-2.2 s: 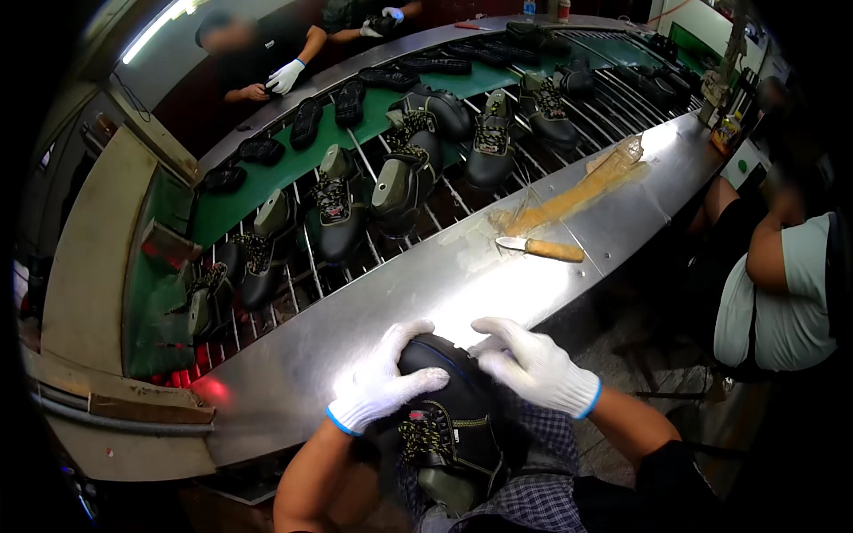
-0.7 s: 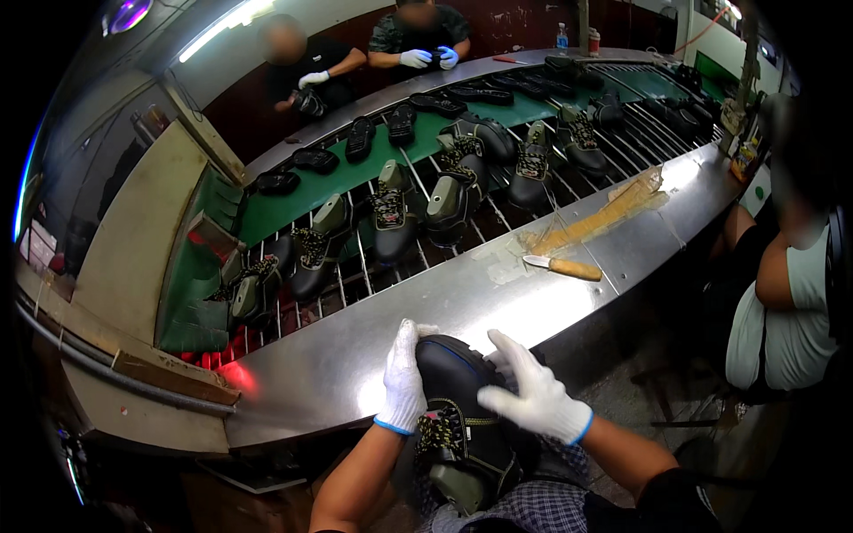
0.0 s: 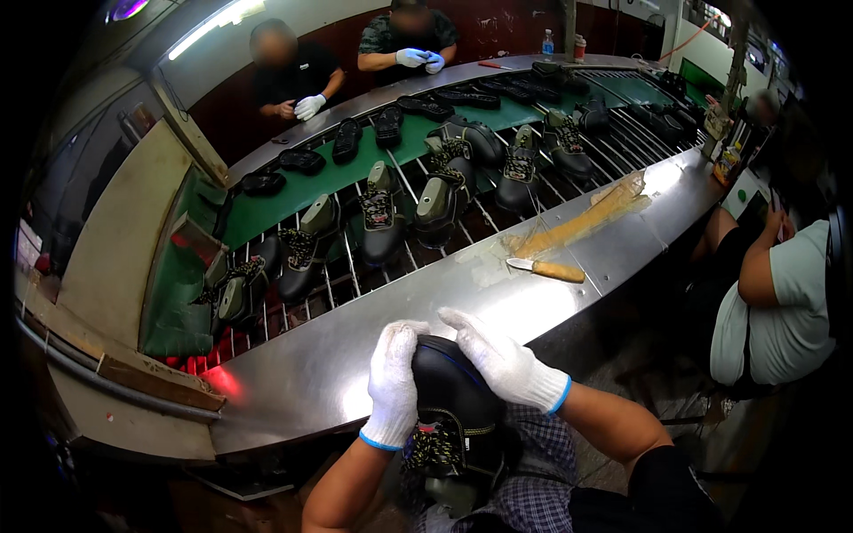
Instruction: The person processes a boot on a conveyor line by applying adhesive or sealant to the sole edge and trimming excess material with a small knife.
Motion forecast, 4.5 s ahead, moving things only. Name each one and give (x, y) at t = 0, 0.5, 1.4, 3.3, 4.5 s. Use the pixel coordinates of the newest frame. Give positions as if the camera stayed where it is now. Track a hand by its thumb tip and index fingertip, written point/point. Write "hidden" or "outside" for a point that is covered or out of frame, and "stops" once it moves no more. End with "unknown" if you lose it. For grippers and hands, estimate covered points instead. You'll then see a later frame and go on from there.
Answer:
black work boot with treaded sole: (456, 416) (456, 422) (479, 415) (435, 446) (418, 447)
left hand: (409, 332)/(422, 330) (390, 331)/(430, 332) (423, 364)/(455, 362) (447, 461)/(411, 403) (432, 456)/(388, 404)
right hand: (458, 339)/(445, 310) (427, 356)/(406, 313) (499, 477)/(490, 428) (443, 459)/(417, 396) (448, 489)/(429, 461)

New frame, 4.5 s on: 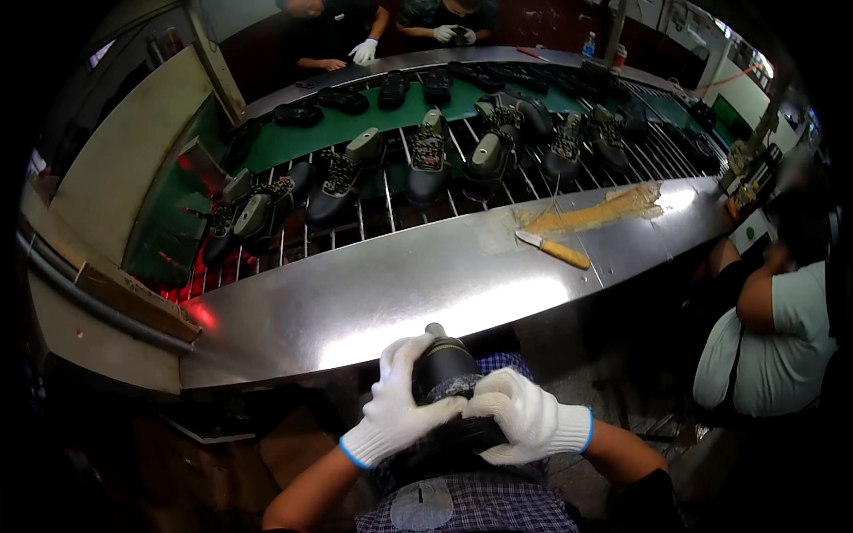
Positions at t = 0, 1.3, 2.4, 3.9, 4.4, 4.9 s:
black work boot with treaded sole: (450, 393) (443, 387) (385, 301) (373, 289) (382, 293) (380, 298)
small wooden-handled knife: (554, 249) (554, 249) (525, 245) (415, 320) (429, 299) (415, 296)
left hand: (462, 405)/(421, 345) (463, 441)/(426, 407) (340, 313)/(312, 304) (351, 347)/(322, 279) (372, 322)/(352, 271) (365, 327)/(345, 271)
right hand: (475, 444)/(468, 407) (456, 441)/(455, 386) (507, 249)/(502, 228) (386, 314)/(411, 297) (403, 300)/(420, 287) (386, 298)/(420, 286)

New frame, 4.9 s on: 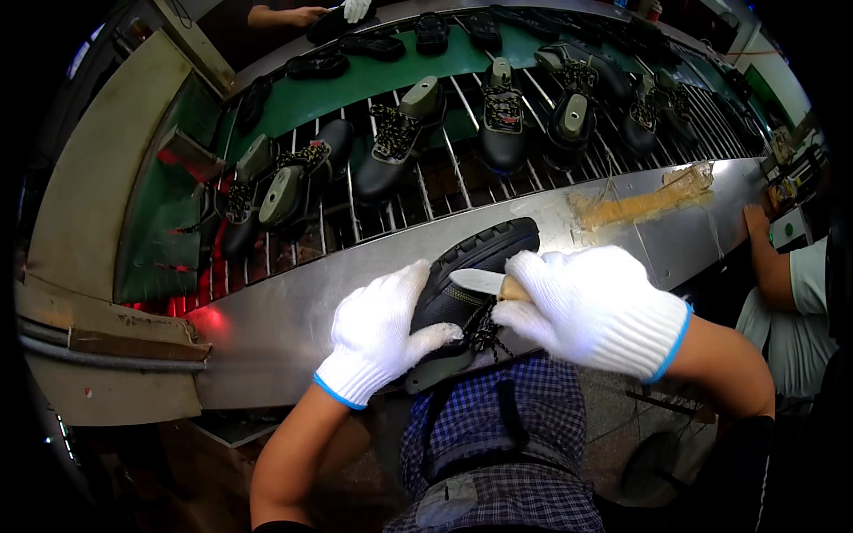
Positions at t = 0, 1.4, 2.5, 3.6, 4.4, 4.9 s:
black work boot with treaded sole: (469, 296) (420, 294) (398, 315) (406, 300) (392, 308) (402, 322)
small wooden-handled knife: (501, 285) (567, 264) (517, 309) (489, 306) (463, 299) (565, 292)
left hand: (452, 333)/(420, 262) (506, 277)/(489, 220) (464, 334)/(453, 236) (449, 323)/(431, 226) (443, 317)/(435, 232) (432, 412)/(444, 359)
right hand: (500, 313)/(533, 290) (542, 275)/(556, 250) (517, 331)/(525, 311) (487, 328)/(495, 310) (467, 323)/(480, 303) (494, 308)/(487, 282)

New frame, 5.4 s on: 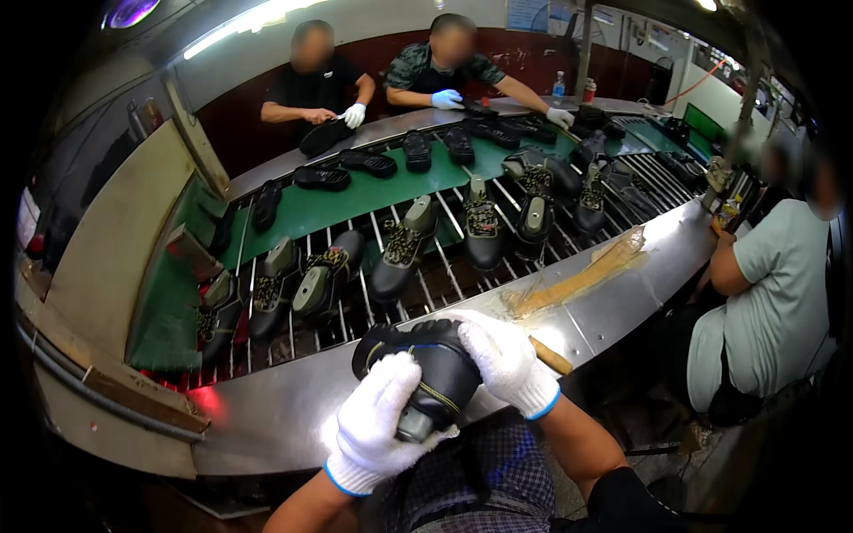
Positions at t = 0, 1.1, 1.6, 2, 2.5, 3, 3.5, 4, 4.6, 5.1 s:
black work boot with treaded sole: (424, 370) (368, 381) (391, 390) (390, 391) (386, 391) (386, 393) (381, 395) (379, 391) (374, 395) (359, 399)
small wooden-handled knife: (548, 354) (548, 354) (511, 349) (472, 407) (437, 402) (415, 348) (458, 389) (436, 375) (444, 384) (434, 396)
left hand: (451, 428)/(416, 367) (411, 428)/(404, 389) (453, 441)/(447, 406) (430, 417)/(424, 340) (424, 410)/(415, 345) (428, 413)/(416, 351) (429, 414)/(425, 332) (427, 391)/(413, 333) (430, 399)/(416, 336) (325, 416)/(308, 357)
right hand: (462, 332)/(447, 316) (410, 357)/(406, 342) (512, 363)/(513, 343) (494, 417)/(486, 415) (453, 411)/(448, 390) (421, 375)/(432, 354) (470, 412)/(467, 381) (439, 400)/(438, 374) (450, 396)/(462, 389) (435, 414)/(451, 392)

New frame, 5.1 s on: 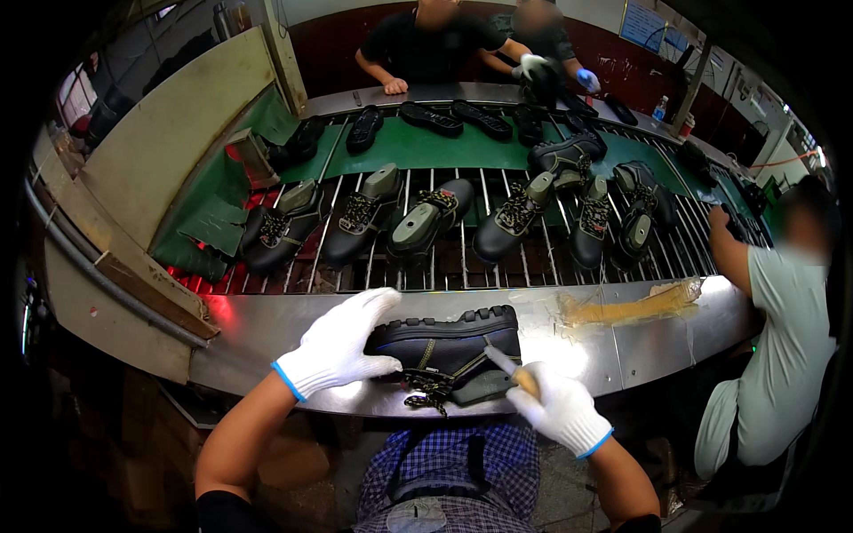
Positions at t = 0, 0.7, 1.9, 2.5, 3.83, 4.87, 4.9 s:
black work boot with treaded sole: (443, 354) (468, 360) (450, 362) (461, 362) (379, 392) (686, 249) (686, 249)
small wooden-handled knife: (514, 372) (475, 361) (476, 353) (446, 365) (558, 332) stops
left hand: (398, 364)/(398, 295) (443, 362)/(444, 323) (444, 363)/(442, 320) (408, 366)/(411, 310) (373, 346)/(378, 334) (253, 269)/(246, 254) (257, 267)/(251, 252)
right hand: (512, 391)/(528, 372) (461, 374)/(477, 366) (476, 368)/(504, 358) (441, 381)/(464, 366) (402, 446)/(378, 439) (628, 248)/(632, 233) (586, 272)/(589, 254)

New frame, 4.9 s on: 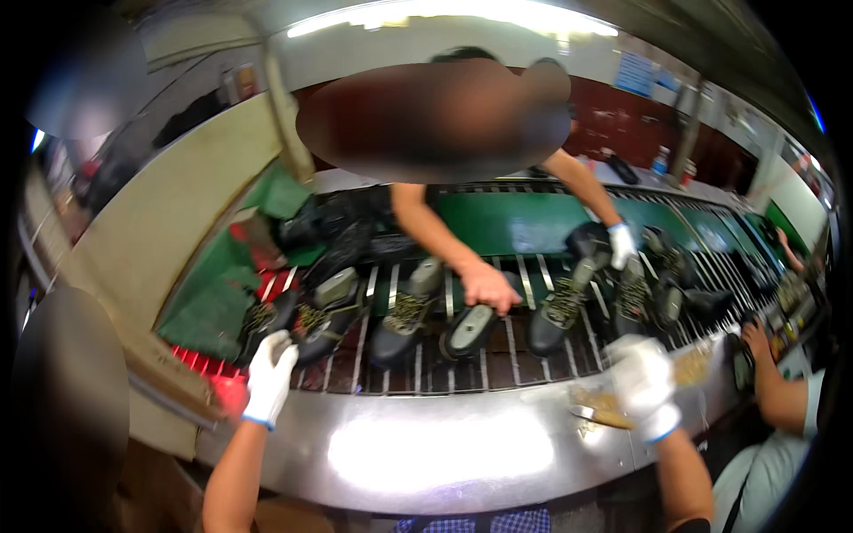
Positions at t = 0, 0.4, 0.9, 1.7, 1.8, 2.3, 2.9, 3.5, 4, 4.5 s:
black rubber sole: (340, 253) (340, 253) (340, 253) (340, 253) (356, 241) (344, 249) (321, 356) (268, 415) stops
black rubber sole: (393, 249) (393, 249) (393, 249) (393, 249) (393, 249) (399, 227) (445, 385) (440, 418) (440, 418) (436, 437)
black boot upper on green last: (670, 290) (670, 290) (670, 290) (670, 290) (670, 290) (670, 290) (670, 290) (670, 290) (672, 306) (677, 348)
left hand: (293, 355)/(284, 336) (347, 417)/(335, 397) (349, 419)/(341, 399) (342, 260)/(324, 237) (342, 252)/(323, 236) (337, 249)/(329, 248) (295, 354)/(302, 345) (328, 459)/(315, 433) (390, 502)/(386, 475) (449, 483)/(442, 436)
right hand: (634, 363)/(635, 343) (433, 474)/(436, 467) (433, 473)/(439, 465) (495, 224)/(505, 217) (480, 228)/(493, 224) (425, 216)/(428, 230) (470, 329)/(475, 326) (645, 357)/(668, 347) (665, 308)/(684, 314) (690, 393)/(653, 375)

